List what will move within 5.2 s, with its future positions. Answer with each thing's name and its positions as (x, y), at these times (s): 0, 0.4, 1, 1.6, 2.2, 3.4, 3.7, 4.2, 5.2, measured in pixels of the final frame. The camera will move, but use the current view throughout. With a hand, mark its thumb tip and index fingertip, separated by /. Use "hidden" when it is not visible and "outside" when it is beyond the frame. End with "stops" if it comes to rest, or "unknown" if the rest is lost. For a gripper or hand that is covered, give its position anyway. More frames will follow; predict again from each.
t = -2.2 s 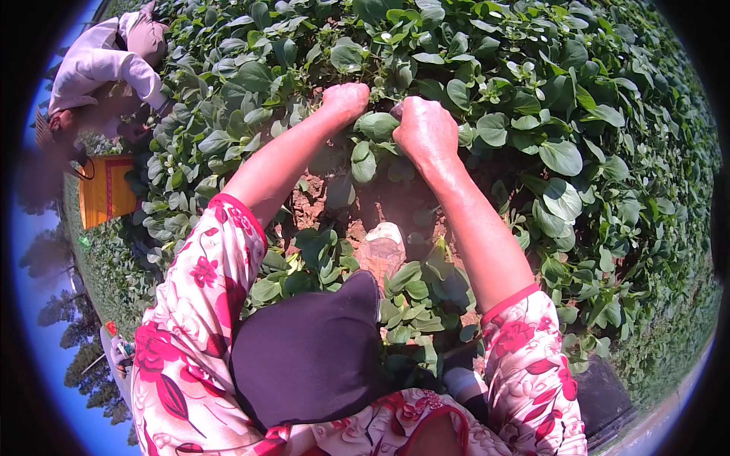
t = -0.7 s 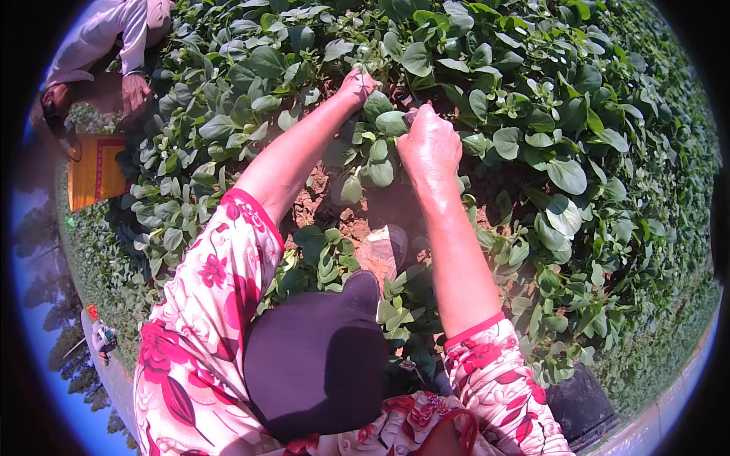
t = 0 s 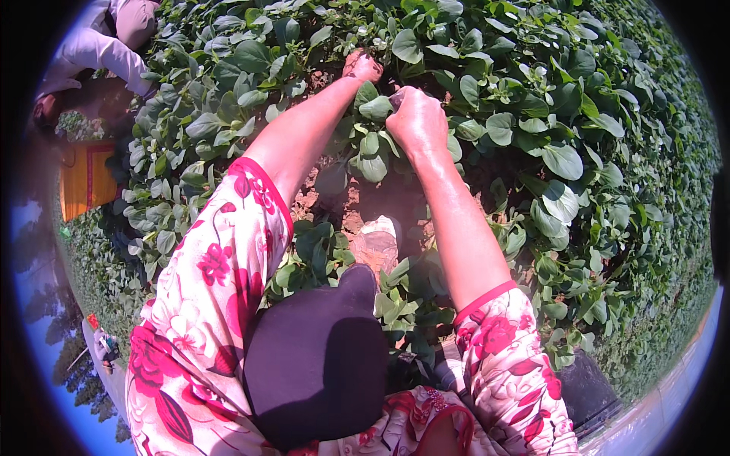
metal weeding tool with T-handle: (396, 100) (398, 116) (328, 97) (464, 162) (394, 137) (385, 133) (385, 126) (369, 135) (463, 181)
bunch of green weeds: (365, 48) (367, 52) (286, 40) (302, 22) (318, 50) (336, 66) (303, 46) (276, 21) (393, 236)
left hand: (377, 68)/(370, 67) (377, 75)/(372, 76) (304, 72)/(298, 71) outside (327, 75)/(322, 79) (351, 110)/(340, 106) (313, 60)/(312, 64) (283, 28)/(281, 31) (360, 235)/(361, 231)
right hand: (399, 111)/(397, 102) (400, 127)/(400, 116) (335, 111)/(333, 101) (462, 201)/(475, 178) (420, 173)/(414, 160) (396, 153)/(392, 148) (401, 163)/(394, 148) (398, 170)/(390, 161) (472, 207)/(470, 186)

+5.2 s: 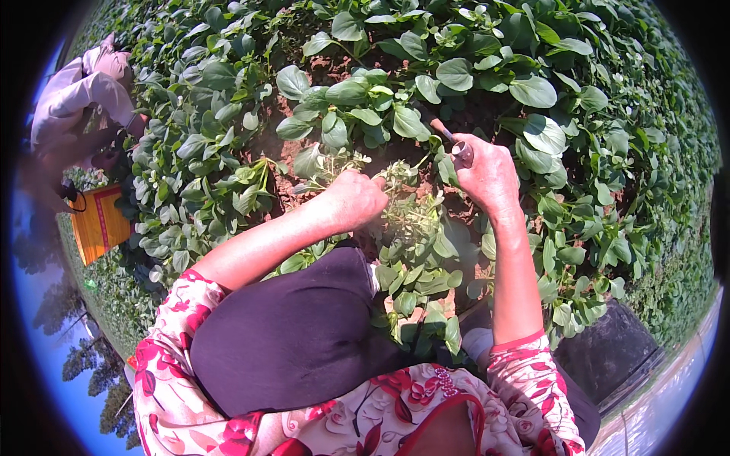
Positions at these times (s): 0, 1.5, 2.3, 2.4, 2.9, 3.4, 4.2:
metal weeding tool with T-handle: (448, 136) (442, 144) (483, 123) (488, 121) (514, 108) (472, 87) (480, 64)
bunch of green weeds: (394, 203) (419, 133) (476, 128) (480, 110) (446, 84) (425, 127) (395, 6)
left hand: (361, 206)/(362, 203) (405, 120)/(403, 119) (457, 122)/(466, 109) (457, 99)/(460, 87) (414, 86)/(414, 77) (432, 155)/(429, 154) (407, 12)/(408, 16)
right hand: (462, 159)/(456, 139) (445, 159)/(443, 145) (492, 144)/(496, 121) (505, 140)/(505, 113) (519, 132)/(521, 120) (480, 125)/(482, 111) (492, 85)/(489, 72)

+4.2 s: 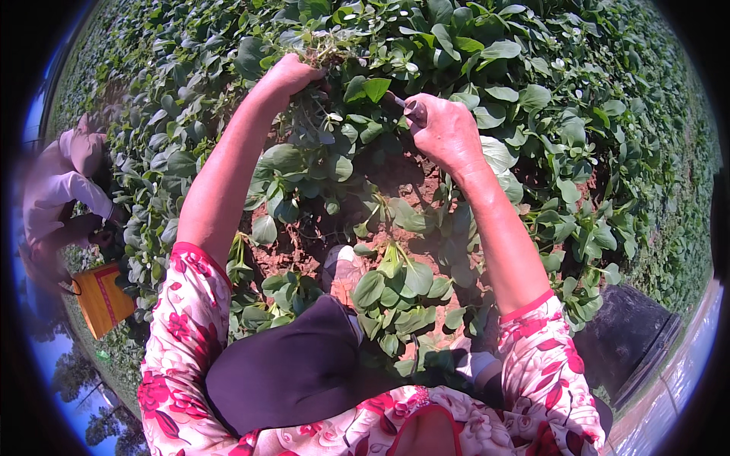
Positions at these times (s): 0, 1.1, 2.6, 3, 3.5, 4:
metal weeding tool with T-handle: (404, 105) (422, 104) (416, 99) (426, 94) (434, 95) (427, 79)
bunch of green weeds: (317, 66) (337, 43) (343, 56) (352, 44) (362, 27) (372, 36)
left hand: (329, 69)/(332, 72) (350, 62)/(344, 65) (354, 46)/(356, 52) (375, 49)/(371, 56) (372, 59)/(366, 56) (399, 78)/(392, 67)
right hand: (420, 122)/(415, 110) (432, 115)/(423, 104) (425, 116)/(428, 108) (427, 105)/(434, 96) (432, 100)/(438, 95) (422, 88)/(425, 88)

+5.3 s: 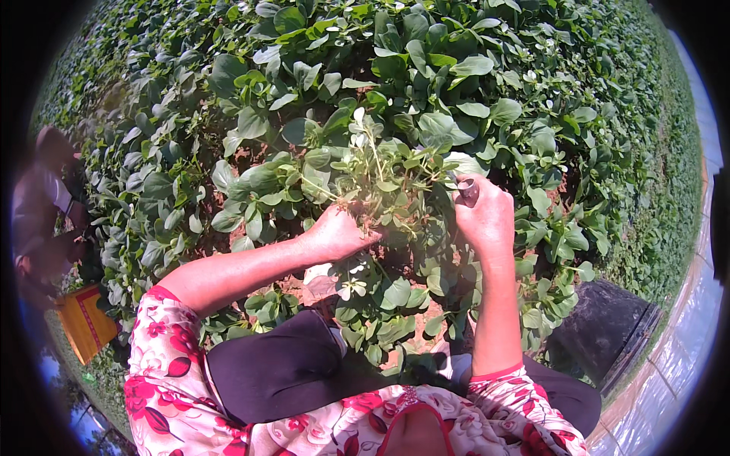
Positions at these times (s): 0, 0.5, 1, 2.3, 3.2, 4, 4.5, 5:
metal weeding tool with T-handle: (464, 186) (416, 159) (432, 143) (421, 125) (446, 134) (423, 147) (451, 135) (447, 139)
bunch of green weeds: (382, 188) (399, 208) (413, 152) (401, 105) (430, 209) (411, 139) (413, 145) (415, 146)
left hand: (379, 228)/(382, 214) (370, 226)/(371, 219) (376, 145)/(381, 137) (382, 108)/(383, 107) (395, 208)/(397, 197) (397, 115)/(408, 109) (379, 120)/(382, 118) (411, 106)/(418, 101)
right hand: (462, 195)/(464, 180) (432, 178)/(426, 167) (441, 159)/(437, 151) (412, 130)/(417, 130) (454, 154)/(460, 145) (433, 158)/(427, 149) (455, 149)/(453, 143) (453, 147)/(456, 146)

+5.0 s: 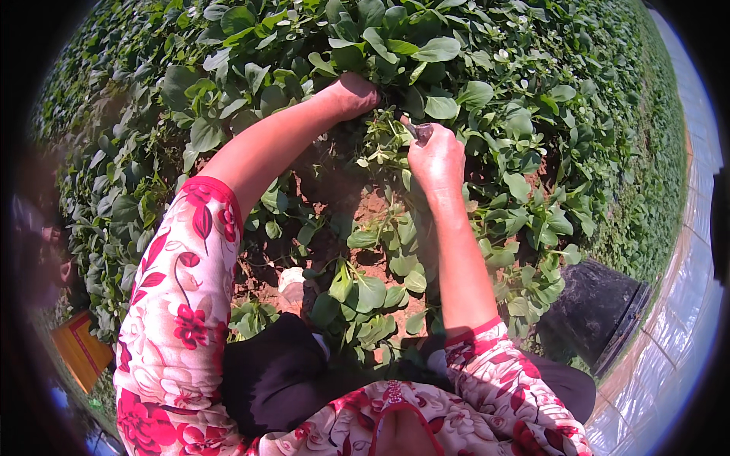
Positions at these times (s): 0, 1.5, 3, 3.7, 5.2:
metal weeding tool with T-handle: (413, 129) (408, 123) (460, 154) (427, 154) (556, 403)
bunch of green weeds: (382, 137) (370, 135) (363, 152) (347, 273) (591, 162)
left hand: (374, 96)/(382, 89) (359, 101)/(377, 92) (336, 145)/(345, 138) (317, 284)/(320, 277) (662, 255)/(647, 248)
right hand: (419, 138)/(423, 136) (412, 134)/(409, 127) (471, 176)/(473, 167) (445, 184)/(440, 172) (559, 414)/(562, 409)

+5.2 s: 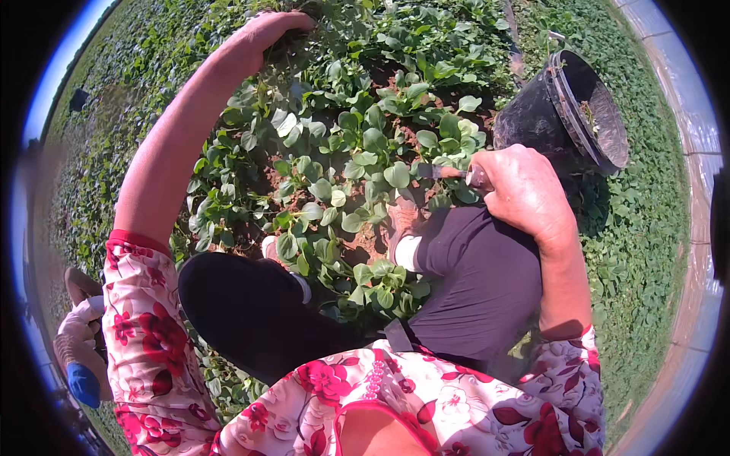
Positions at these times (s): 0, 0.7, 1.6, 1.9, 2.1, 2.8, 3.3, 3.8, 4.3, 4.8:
metal weeding tool with T-handle: (456, 173) hidden (362, 91) (212, 160) (188, 187) (192, 183) (237, 171) (274, 205) (284, 211) (293, 213)
bunch of green weeds: (291, 57) (589, 124) (589, 124) (589, 124) (589, 124) hidden hidden hidden hidden hidden
dark foam seat block with red stripes: hidden hidden hidden hidden hidden hidden (560, 274) (356, 139) (361, 161) (365, 177)
left hand: (306, 32)/(303, 42) (602, 79)/(594, 75) (352, 40)/(379, 54) (208, 120)/(224, 117) (184, 150)/(201, 147) (196, 176)/(207, 173) (252, 162)/(260, 165) (289, 193)/(297, 196) (297, 200)/(309, 204) (308, 200)/(320, 210)
right hand: (492, 186)/(482, 177) (397, 189)/(388, 188) (472, 152)/(489, 122) (465, 321)/(464, 314) (444, 340)/(443, 333) (421, 308)/(424, 297) (545, 272)/(545, 245) (390, 127)/(382, 117) (385, 146)/(374, 145) (390, 161)/(379, 157)

